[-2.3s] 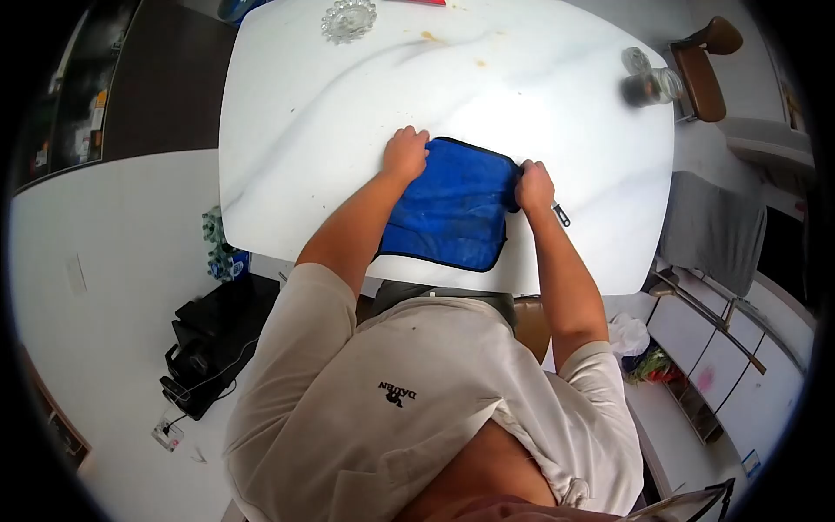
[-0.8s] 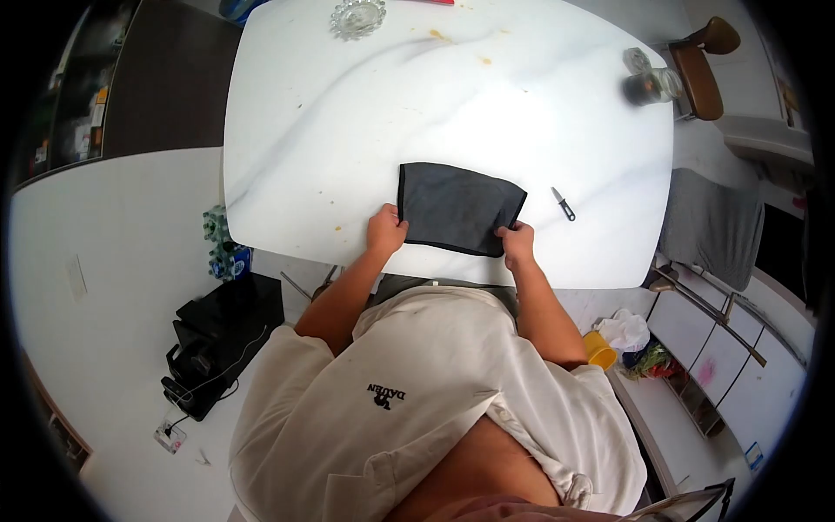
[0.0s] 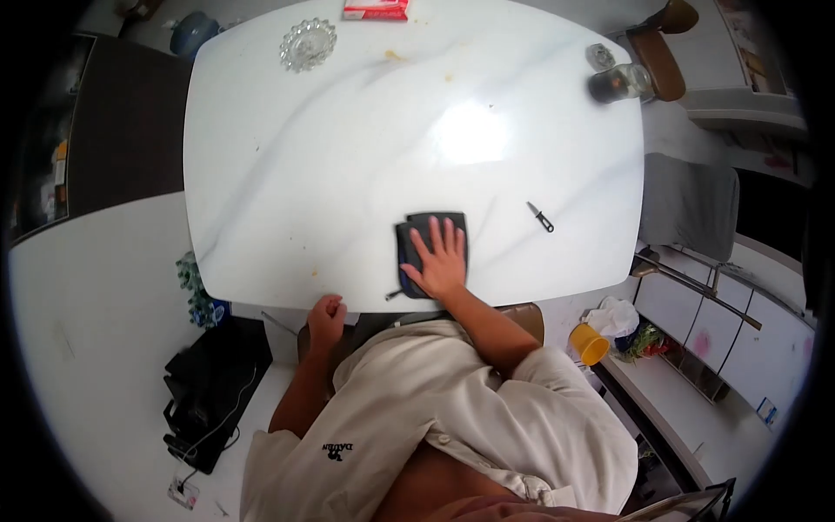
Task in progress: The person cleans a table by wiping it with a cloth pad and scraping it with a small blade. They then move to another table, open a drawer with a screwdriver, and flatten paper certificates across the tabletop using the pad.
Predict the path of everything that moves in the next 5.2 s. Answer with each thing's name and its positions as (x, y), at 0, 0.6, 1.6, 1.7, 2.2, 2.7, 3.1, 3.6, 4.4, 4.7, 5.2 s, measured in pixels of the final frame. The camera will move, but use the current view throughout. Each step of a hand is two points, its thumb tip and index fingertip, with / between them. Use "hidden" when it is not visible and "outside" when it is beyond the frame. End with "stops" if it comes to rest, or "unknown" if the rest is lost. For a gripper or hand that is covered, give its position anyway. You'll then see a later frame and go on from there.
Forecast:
blue and gray cleaning cloth: (432, 253) (443, 155) (366, 180) (387, 176) (482, 55) (409, 101) stops
red and white tissue pack: (376, 8) (376, 8) (376, 8) (376, 8) (376, 8) (376, 8) (370, 20) (544, 44) (573, 113) stops
small glass jar lid: (599, 56) (599, 56) (599, 56) (599, 56) (599, 56) (599, 56) (599, 56) (599, 56) (599, 56) (606, 61) (611, 70)
left hand: (342, 304)/(338, 298) (357, 314)/(353, 309) (415, 253)/(411, 244) (415, 254)/(412, 244) (419, 245)/(415, 240) (416, 250)/(412, 247) (416, 255)/(412, 249) (418, 253)/(413, 245) (419, 249)/(414, 243) stops
right hand: (406, 266)/(415, 231) (421, 152)/(439, 124) (358, 196)/(341, 169) (376, 196)/(363, 163) (455, 45)/(476, 25) (392, 8)/outside (394, 12)/(394, 5) (563, 52)/(564, 57) (557, 33)/(566, 25) (584, 51)/(589, 53) (476, 56)/(480, 47)

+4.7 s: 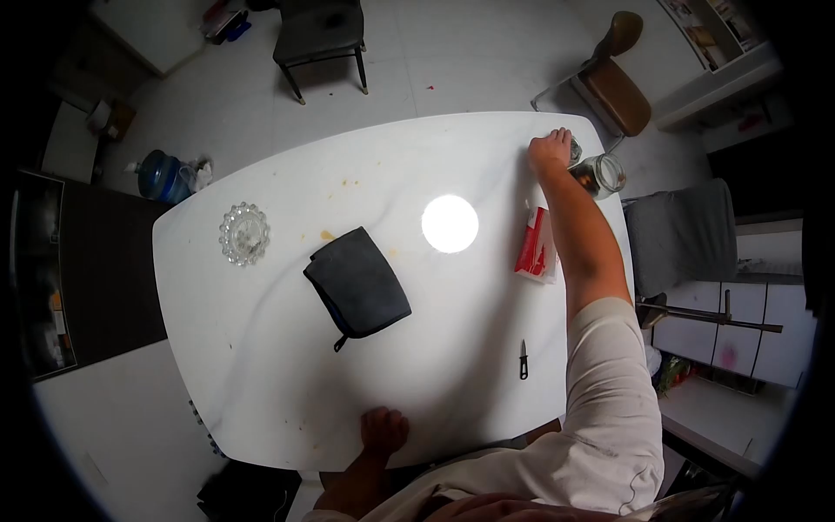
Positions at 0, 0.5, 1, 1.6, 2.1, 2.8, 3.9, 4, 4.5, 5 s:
blue and gray cleaning cloth: (357, 283) (357, 283) (361, 278) (546, 125) (448, 134) (442, 142) (355, 328) (327, 358) (445, 276) (324, 404)
left hand: (404, 418)/(397, 415) (401, 418)/(395, 414) (403, 422)/(399, 419) (402, 419)/(397, 418) (401, 421)/(398, 419) (402, 419)/(395, 417) (399, 419)/(393, 418) (398, 420)/(392, 417) (394, 421)/(389, 420) (369, 471)/(358, 466)
right hand: (539, 148)/(545, 145) (412, 226)/(414, 211) (343, 287)/(346, 277) (566, 106)/(564, 116) (436, 130)/(446, 119) (423, 144)/(431, 119) (348, 353)/(332, 327) (321, 376)/(303, 360) (442, 289)/(435, 279) (322, 419)/(311, 410)

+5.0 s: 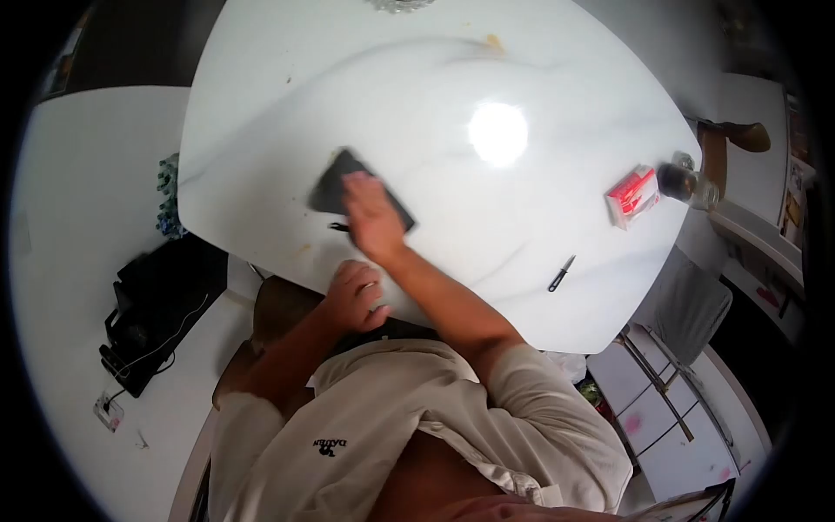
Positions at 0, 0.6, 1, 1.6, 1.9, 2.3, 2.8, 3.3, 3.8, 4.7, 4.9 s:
blue and gray cleaning cloth: (359, 198) (461, 235) (415, 279) (214, 209) (161, 176) (228, 215) (238, 235) (237, 241) (352, 188) (232, 162) (412, 160)
left hand: (384, 301)/(377, 289) (295, 362)/(289, 359) (286, 363)/(281, 360) (225, 331)/(223, 327) (217, 332)/(216, 330) (201, 309)/(204, 305) (203, 307)/(206, 303) (202, 311)/(204, 309) (190, 256)/(198, 251) (195, 260)/(207, 263) (189, 215)/(204, 215)
right hand: (353, 213)/(350, 195) (464, 240)/(462, 228) (395, 285)/(408, 264) (205, 211)/(207, 198) (158, 167)/(167, 161) (228, 211)/(232, 197) (230, 250)/(231, 240) (227, 262)/(227, 248) (338, 167)/(369, 153) (240, 146)/(240, 143) (426, 149)/(430, 139)

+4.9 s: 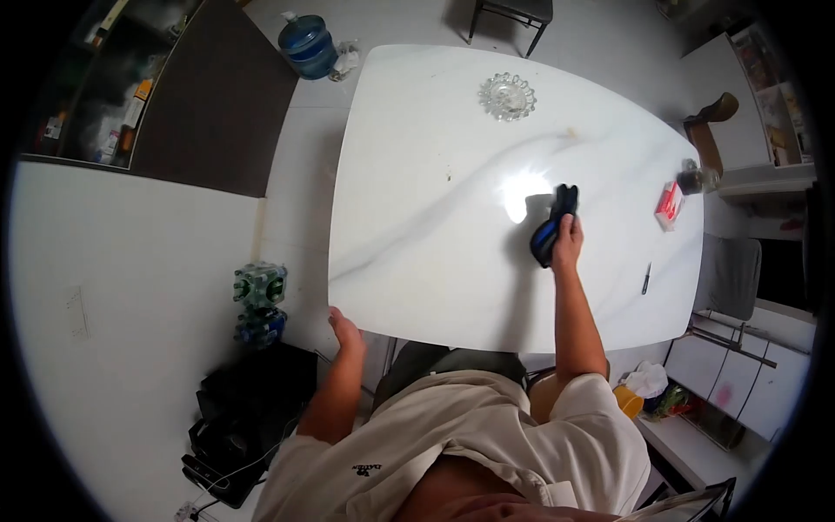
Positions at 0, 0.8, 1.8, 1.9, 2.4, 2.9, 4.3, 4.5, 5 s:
blue and gray cleaning cloth: (555, 224) (329, 200) (600, 163) (598, 156) (592, 144) (542, 126) (308, 183) (423, 160) (331, 172)
scalloped glass ashtray: (506, 97) (506, 97) (506, 97) (506, 97) (512, 96) (511, 216) (499, 238) stops
left hand: (327, 312)/(338, 312) (330, 305)/(331, 321) (366, 231)/(329, 225) (425, 176)/(398, 144) (525, 118)/(520, 68) (524, 240)/(534, 188) (399, 247)/(384, 236) (397, 245)/(387, 237) (401, 248)/(383, 231)
right hand: (566, 214)/(560, 208) (314, 201)/(311, 191) (595, 147)/(604, 144) (592, 139)/(602, 135) (587, 131)/(593, 125) (529, 117)/(536, 105) (315, 167)/(315, 174) (431, 142)/(430, 141) (325, 171)/(322, 160)

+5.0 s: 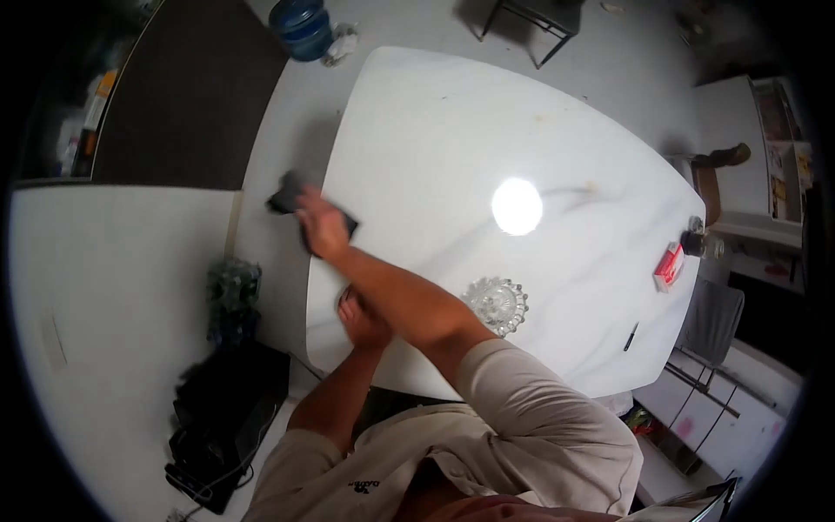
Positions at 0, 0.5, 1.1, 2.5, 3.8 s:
blue and gray cleaning cloth: (311, 214) (603, 183) (442, 113) (379, 95) (562, 204)
right hand: (303, 213)/(300, 198) (618, 173)/(611, 171) (426, 102)/(433, 86) (362, 86)/(363, 75) (542, 205)/(553, 185)

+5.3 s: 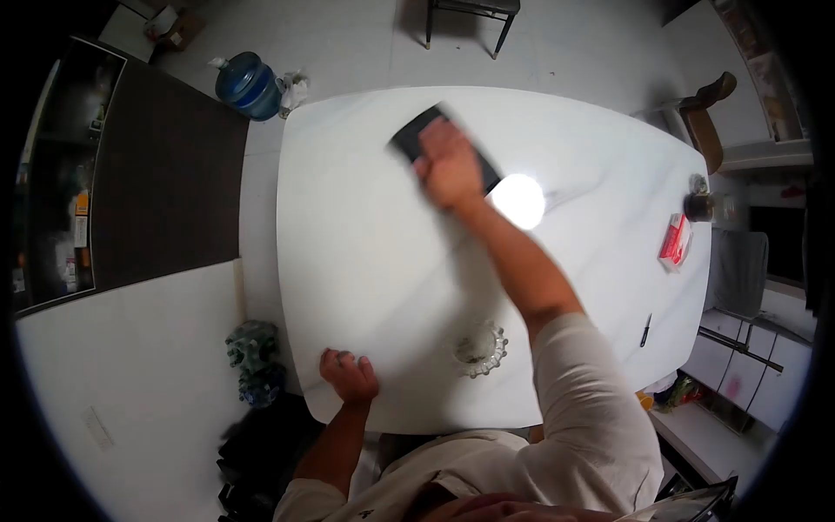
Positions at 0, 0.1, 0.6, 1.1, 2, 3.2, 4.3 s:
blue and gray cleaning cloth: (441, 155) (416, 196) (469, 133) (494, 163) (524, 135) (344, 398) (314, 393)
left hand: (362, 359)/(352, 356) (362, 360)/(351, 356) (362, 358)/(351, 355) (360, 360)/(350, 357) (361, 359)/(349, 355) (302, 423)/(298, 418) (329, 446)/(336, 441)
right hand: (419, 162)/(427, 131) (392, 216)/(391, 180) (446, 129)/(463, 101) (473, 169)/(485, 133) (499, 124)/(520, 102) (338, 423)/(319, 402) (319, 414)/(296, 398)

